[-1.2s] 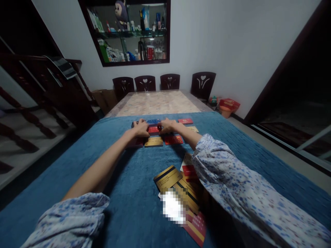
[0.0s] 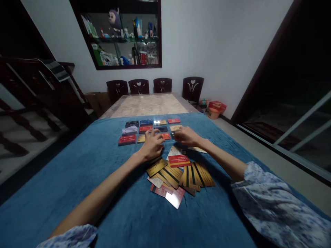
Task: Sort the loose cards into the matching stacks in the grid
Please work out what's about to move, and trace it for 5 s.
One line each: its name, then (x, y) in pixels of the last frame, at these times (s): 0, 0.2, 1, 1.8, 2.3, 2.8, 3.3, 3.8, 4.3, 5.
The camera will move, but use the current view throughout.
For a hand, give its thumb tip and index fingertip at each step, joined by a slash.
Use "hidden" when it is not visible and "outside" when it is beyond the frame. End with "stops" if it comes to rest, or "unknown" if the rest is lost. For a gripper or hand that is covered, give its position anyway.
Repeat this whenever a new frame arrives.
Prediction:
gold card with black stripe: (205, 175) (205, 175) (205, 175) (211, 174) (211, 165) (208, 160) (203, 149) (200, 149) (199, 149) (197, 147)
left hand: (162, 146)/(166, 145) (169, 150)/(172, 149) unknown
right hand: (178, 139)/(177, 141) (185, 144)/(184, 146) (198, 148)/(199, 151) (200, 148)/(203, 152) (204, 147)/(202, 150) (211, 163)/(209, 158) (212, 155)/(210, 157) (209, 153)/(201, 146) (206, 152)/(201, 146) (203, 152)/(198, 143)

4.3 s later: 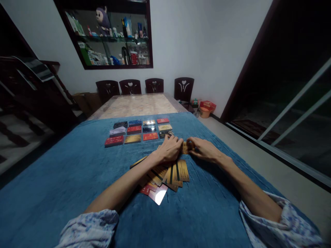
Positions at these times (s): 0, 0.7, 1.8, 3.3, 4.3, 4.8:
gold card with black stripe: (185, 147) (183, 145) (155, 140) (132, 139) stops
left hand: (177, 149)/(180, 146) (175, 150)/(178, 142) (149, 147)/(151, 141) (125, 145)/(131, 139) (125, 145)/(131, 140) (130, 141)/(134, 138)
right hand: (191, 150)/(187, 145) (188, 150)/(184, 141) (162, 146)/(161, 139) (139, 144)/(139, 140) (140, 143)/(140, 141) (146, 141)/(142, 137)

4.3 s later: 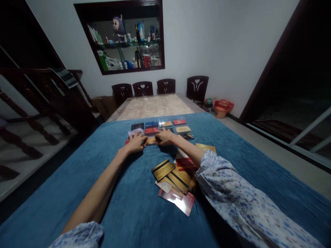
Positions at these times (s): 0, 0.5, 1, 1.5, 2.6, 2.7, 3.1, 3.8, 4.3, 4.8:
gold card with black stripe: (163, 169) (163, 169) (163, 169) (164, 169) (161, 161) (161, 160) (160, 159) (160, 153) (158, 159) (156, 158)
left hand: (143, 146)/(148, 141) (149, 142)/(152, 139) (153, 158)/(157, 154) (161, 182)/(163, 172) (152, 166)/(156, 165) (151, 165)/(156, 164) (151, 164)/(155, 163) (151, 162)/(154, 155) (154, 163)/(156, 163) (146, 162)/(150, 155)
right hand: (158, 144)/(158, 142) (164, 143)/(160, 138) (170, 156)/(165, 154) (172, 173)/(164, 165) (169, 159)/(164, 159) (169, 159)/(165, 159) (169, 159)/(168, 160) (166, 152)/(158, 150) (162, 159)/(154, 158) (167, 153)/(162, 153)

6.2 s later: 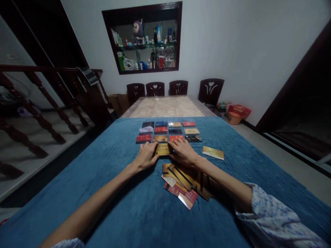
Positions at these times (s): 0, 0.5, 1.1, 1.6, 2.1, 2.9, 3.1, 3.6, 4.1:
gold card with black stripe: (163, 149) (160, 138) (159, 138) (159, 138) (160, 137) (163, 138) stops
left hand: (157, 156)/(159, 145) (153, 145)/(157, 137) (154, 143)/(156, 139) (153, 143)/(156, 140) (154, 143)/(156, 140) (164, 144)/(168, 139) (171, 149)/(175, 143) (186, 163)/(185, 161) (189, 169)/(186, 165)
right hand: (171, 155)/(168, 144) (168, 146)/(166, 138) (167, 143)/(165, 139) (166, 144)/(165, 140) (167, 143)/(166, 140) (182, 141)/(181, 141) (190, 145)/(190, 147) (197, 161)/(196, 158) (197, 169)/(196, 162)

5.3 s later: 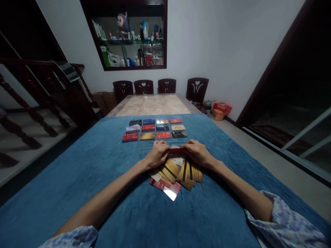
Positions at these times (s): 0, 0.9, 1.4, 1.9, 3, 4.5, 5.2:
red card with yellow stripe: (176, 151) (175, 147) (173, 145) (170, 145) (152, 131) (148, 127) (148, 126)
left hand: (168, 151)/(171, 152) (166, 151)/(174, 144) (164, 149)/(170, 141) (163, 152)/(167, 139) (146, 136)/(149, 131) (141, 132)/(146, 130) (144, 129)/(147, 127)
right hand: (184, 148)/(179, 148) (184, 150)/(179, 143) (180, 148)/(177, 140) (177, 149)/(174, 138) (157, 136)/(158, 131) unknown

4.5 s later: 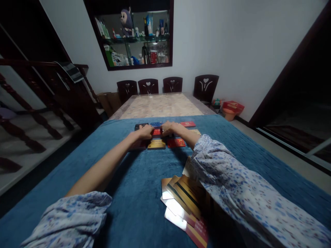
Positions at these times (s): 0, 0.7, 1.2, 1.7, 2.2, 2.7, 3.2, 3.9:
black card with white back: (190, 167) (190, 167) (190, 167) (190, 167) (193, 168) (193, 164) (188, 155) (185, 152)
left hand: (148, 137)/(154, 134) (152, 134)/(156, 131) (165, 146)/(169, 146) (184, 165)/(185, 169) (192, 169)/(186, 171) (191, 174)/(184, 173) (176, 159)/(182, 161) (175, 152)/(180, 150)

